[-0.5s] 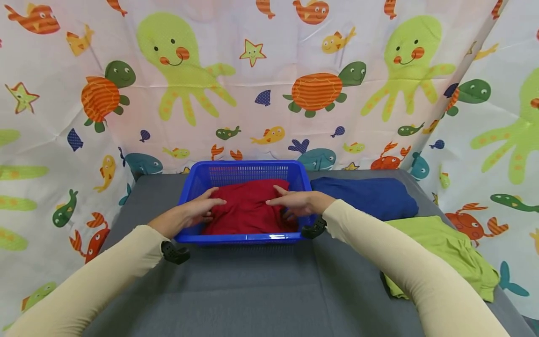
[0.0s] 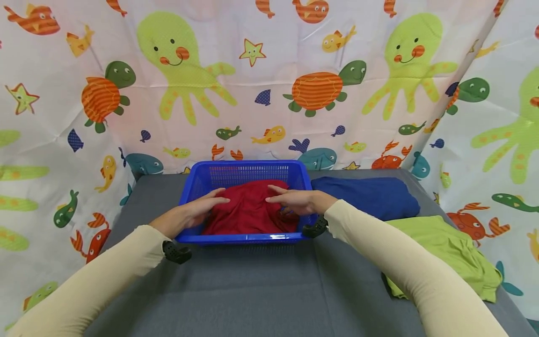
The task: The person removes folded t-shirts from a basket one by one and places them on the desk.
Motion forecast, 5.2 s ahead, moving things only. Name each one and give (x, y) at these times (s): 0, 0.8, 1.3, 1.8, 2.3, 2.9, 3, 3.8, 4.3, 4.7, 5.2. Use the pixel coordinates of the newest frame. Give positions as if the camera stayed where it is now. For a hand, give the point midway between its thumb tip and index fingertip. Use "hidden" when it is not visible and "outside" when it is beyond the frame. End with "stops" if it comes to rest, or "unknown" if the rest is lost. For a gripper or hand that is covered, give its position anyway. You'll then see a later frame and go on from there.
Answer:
red folded t-shirt: (248, 208) (249, 208) (249, 209) (250, 210) (249, 209) (254, 193) (255, 192) (270, 195) (287, 198) (307, 204) (330, 212)
left hand: (230, 194) (231, 197) (230, 196) (233, 202) (230, 194) (230, 178) (231, 176) (243, 180) (257, 182) (274, 188) (293, 198)
right hand: (270, 193) (271, 192) (272, 193) (272, 198) (274, 192) (283, 173) (285, 171) (300, 171) (318, 174) (337, 178) (357, 186)

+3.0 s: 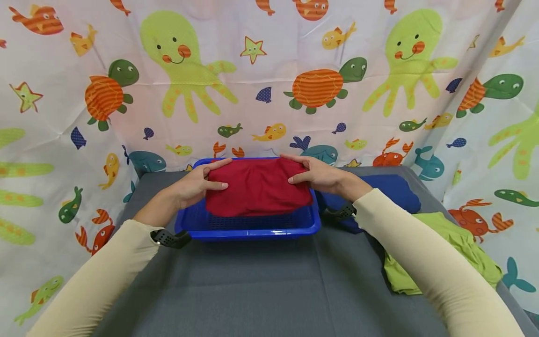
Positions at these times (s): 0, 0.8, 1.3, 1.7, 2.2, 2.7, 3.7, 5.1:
red folded t-shirt: (257, 188) (273, 190) (289, 193) (309, 199) (332, 206) (353, 224) (387, 259) (347, 274)
left hand: (233, 172) (245, 176) (260, 178) (276, 183) (295, 193) (316, 209) (345, 246) (305, 264)
right hand: (286, 167) (301, 166) (320, 169) (338, 172) (358, 180) (381, 198) (410, 232) (371, 255)

